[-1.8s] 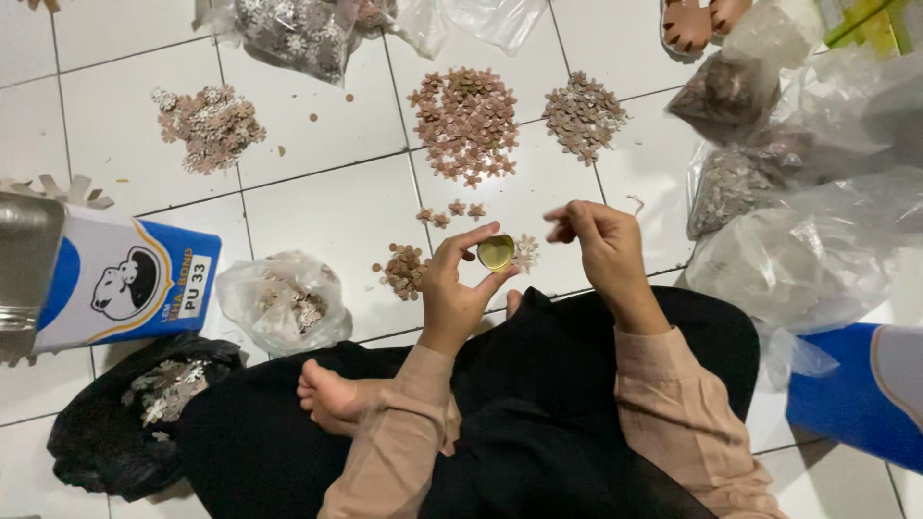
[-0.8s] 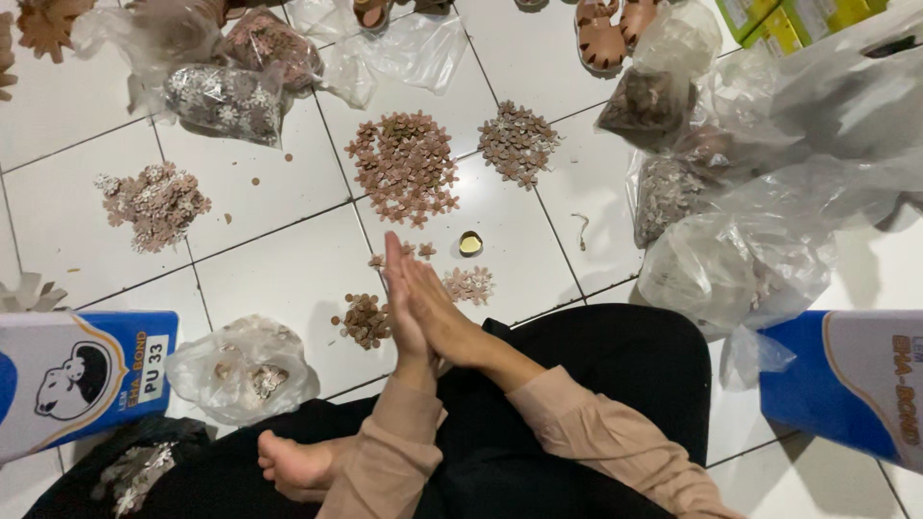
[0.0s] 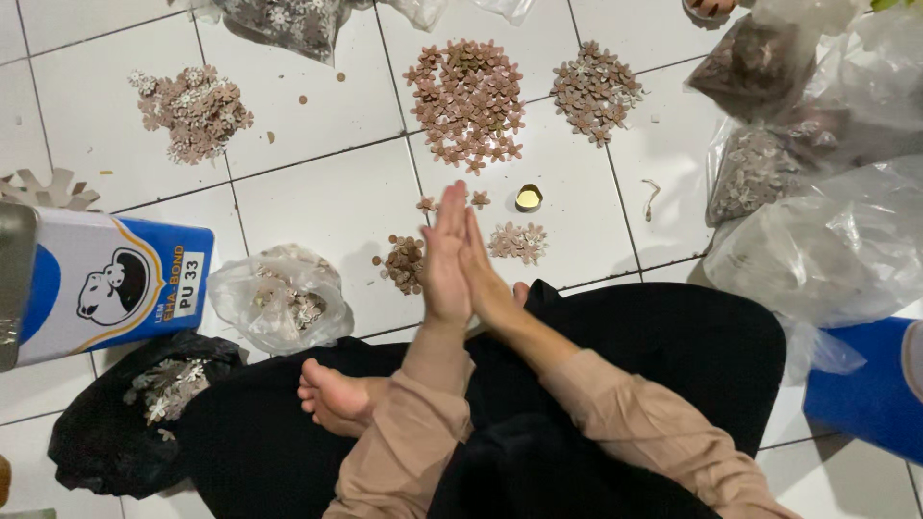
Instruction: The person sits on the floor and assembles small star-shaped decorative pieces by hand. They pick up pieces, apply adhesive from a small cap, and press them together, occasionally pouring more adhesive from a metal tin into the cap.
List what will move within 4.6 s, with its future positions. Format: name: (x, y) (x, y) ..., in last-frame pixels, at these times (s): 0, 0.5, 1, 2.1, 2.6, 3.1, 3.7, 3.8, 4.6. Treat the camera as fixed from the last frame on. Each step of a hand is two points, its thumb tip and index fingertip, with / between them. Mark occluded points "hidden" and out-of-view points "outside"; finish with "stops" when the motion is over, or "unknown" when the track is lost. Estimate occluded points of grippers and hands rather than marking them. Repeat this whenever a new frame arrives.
left hand: (424, 227)/(447, 187) (466, 243)/(480, 214) (447, 259)/(450, 224) (332, 287)/(366, 241) (374, 291)/(416, 245) (359, 277)/(411, 238) (359, 273)/(412, 230) (356, 273)/(406, 231) (358, 269)/(399, 228)
right hand: (463, 249)/(470, 210) (480, 218)/(487, 182) (459, 267)/(459, 217) (438, 357)/(396, 328) (426, 292)/(441, 248) (420, 346)/(402, 298) (434, 359)/(411, 317) (435, 364)/(405, 332) (430, 338)/(395, 286)

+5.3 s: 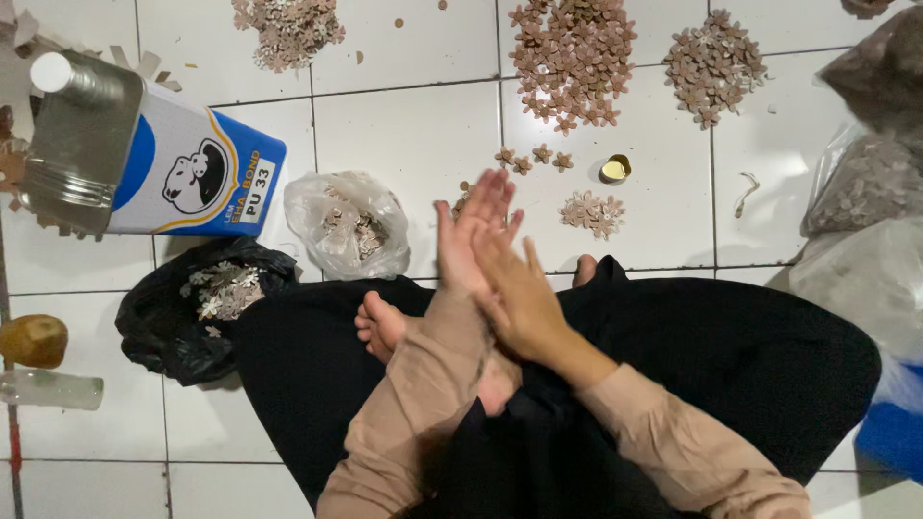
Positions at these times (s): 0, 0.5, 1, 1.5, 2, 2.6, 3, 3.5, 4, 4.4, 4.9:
small white cap with gold interior: (614, 169) (614, 169) (621, 165) (546, 204) (530, 199) (533, 196) (524, 186) (523, 187) (552, 200) (517, 228) (922, 367)
left hand: (440, 201)/(490, 173) (476, 217)/(514, 191) (540, 227)/(544, 225) (513, 206)/(543, 185) (502, 197)/(532, 184) (514, 199)/(530, 174) (499, 193)/(517, 164) (503, 200)/(513, 164) (524, 208)/(534, 180) (490, 217)/(512, 207) (890, 387)/(893, 331)
right hand: (476, 295)/(476, 241) (492, 259)/(501, 205) (627, 165)/(629, 132) (558, 227)/(561, 183) (546, 223)/(539, 181) (550, 227)/(543, 197) (576, 217)/(557, 185) (576, 202)/(568, 179) (546, 226)/(562, 155) (657, 275)/(704, 208) outside

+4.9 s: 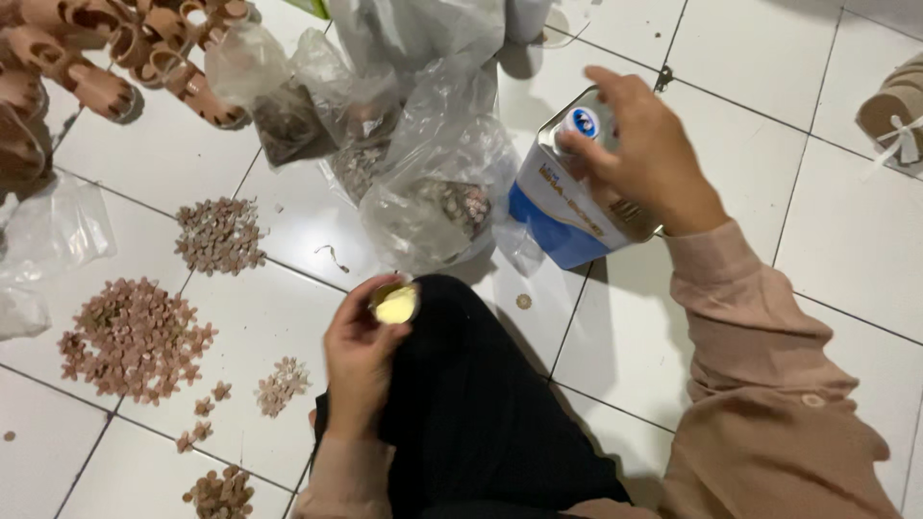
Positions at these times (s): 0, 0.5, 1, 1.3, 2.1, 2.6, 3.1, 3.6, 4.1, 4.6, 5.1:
small white cap with gold interior: (394, 303) (489, 226) (557, 257) (557, 254) (556, 245) (475, 203) (473, 214) (428, 265) (348, 344) (326, 352) (323, 354)
blue and white metal adhesive tin: (584, 187) (584, 187) (563, 185) (564, 187) (569, 172) (598, 205) (591, 182) (608, 213) (474, 285) (453, 296) (413, 306)
left hand: (405, 328)/(386, 283) (498, 236)/(489, 212) (571, 270)/(558, 238) (571, 258)/(559, 226) (570, 261)/(555, 227) (490, 218)/(465, 187) (497, 217)/(474, 191) (466, 276)/(421, 230) (380, 364)/(336, 322) (350, 373)/(313, 328) (344, 374)/(310, 330)
right hand: (571, 138)/(595, 76) (550, 112)/(551, 85) (517, 133)/(514, 107) (515, 155)/(501, 131) (658, 48)/(661, 60) (621, 252)/(624, 237) (593, 233)/(703, 156) (625, 270)/(710, 122) (463, 348)/(483, 211) (484, 358)/(447, 243) (438, 361)/(397, 220)

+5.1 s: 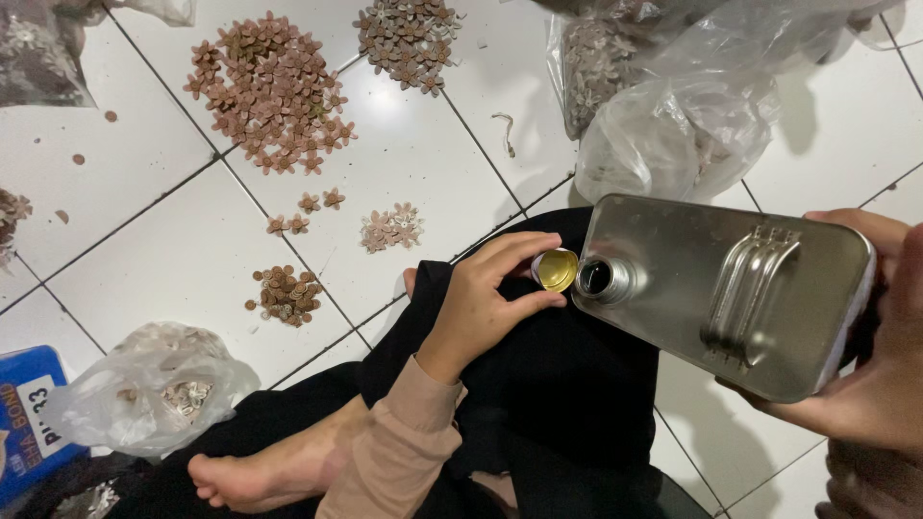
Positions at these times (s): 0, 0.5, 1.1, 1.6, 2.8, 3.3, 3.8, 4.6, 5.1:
small white cap with gold interior: (555, 270) (556, 270) (554, 273) (550, 273) (553, 275) (547, 276) (565, 276) (744, 251) (828, 261)
blue and white metal adhesive tin: (724, 296) (719, 296) (715, 298) (714, 295) (716, 296) (709, 296) (726, 293) (781, 265) (799, 270)
left hand: (565, 302)/(557, 238) (563, 303)/(560, 238) (563, 305)/(560, 242) (558, 304)/(555, 242) (562, 304)/(560, 245) (557, 306)/(554, 246) (573, 306)/(570, 247) (748, 279)/(754, 222) (831, 294)/(847, 232)
right hand: (718, 365)/(816, 207) (707, 363)/(893, 196) (701, 362)/(818, 222) (715, 372)/(780, 222) (714, 374)/(776, 222) (705, 366)/(766, 221) (735, 369)/(784, 230) (833, 343)/outside (851, 336)/outside

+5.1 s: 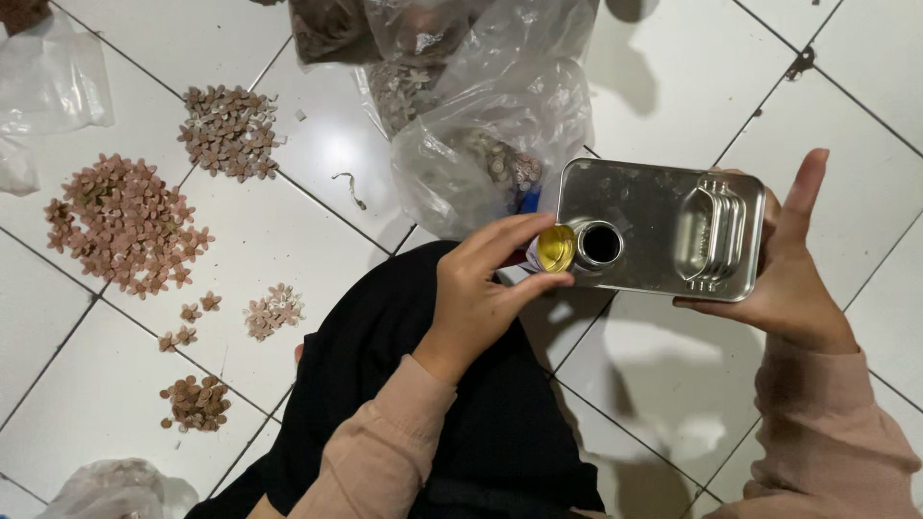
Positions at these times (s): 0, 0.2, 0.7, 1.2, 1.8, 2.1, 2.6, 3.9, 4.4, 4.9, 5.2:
small white cap with gold interior: (552, 248) (558, 256) (556, 254) (553, 258) (547, 261) (547, 261) (505, 263) (137, 455) (63, 500) (92, 465) (94, 460)
blue and white metal adhesive tin: (653, 229) (639, 213) stops
left hand: (572, 281)/(554, 214) (576, 288)/(558, 221) (570, 287)/(552, 222) (566, 293)/(538, 231) (559, 295)/(528, 239) (557, 297)/(525, 238) (515, 308)/(480, 234) (134, 487)/(78, 457) outside (76, 494)/(24, 471) (86, 483)/(25, 466)
right hand: (680, 297)/(823, 161) (707, 307)/(808, 179) (607, 253)/(575, 243) (607, 322)/(578, 263) (570, 322)/(568, 257) (568, 324)/(553, 251) (764, 284)/(817, 234) (563, 302)/(608, 182) unknown

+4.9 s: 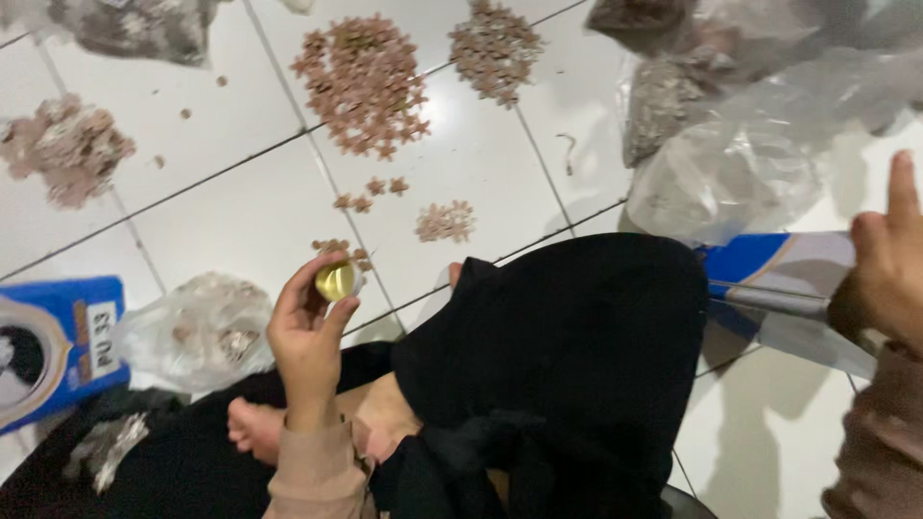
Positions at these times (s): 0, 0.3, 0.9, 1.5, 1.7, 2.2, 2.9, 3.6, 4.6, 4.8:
small white cap with gold interior: (337, 278) (341, 275) (395, 254) (403, 260) stops
small pink star-shaped piece: hidden hidden hidden hidden (413, 226) (358, 262) (348, 245) (350, 255) (346, 254) (339, 248)
left hand: (357, 296)/(327, 256) (365, 292)/(333, 252) (403, 273)/(384, 245) (374, 259)/(359, 243) (384, 255)/(382, 241) (350, 268)/(347, 254) (335, 250)/(328, 224) (332, 254)/(327, 223) (326, 259)/(327, 230) (327, 257)/(309, 223)
right hand: (847, 230)/outside (846, 233)/outside (426, 220)/(412, 197) (424, 234)/(396, 188) (425, 236)/(409, 177) (395, 254)/(379, 215) (363, 275)/(340, 234) (359, 283)/(333, 245) (380, 271)/(337, 260) (382, 266)/(359, 240)

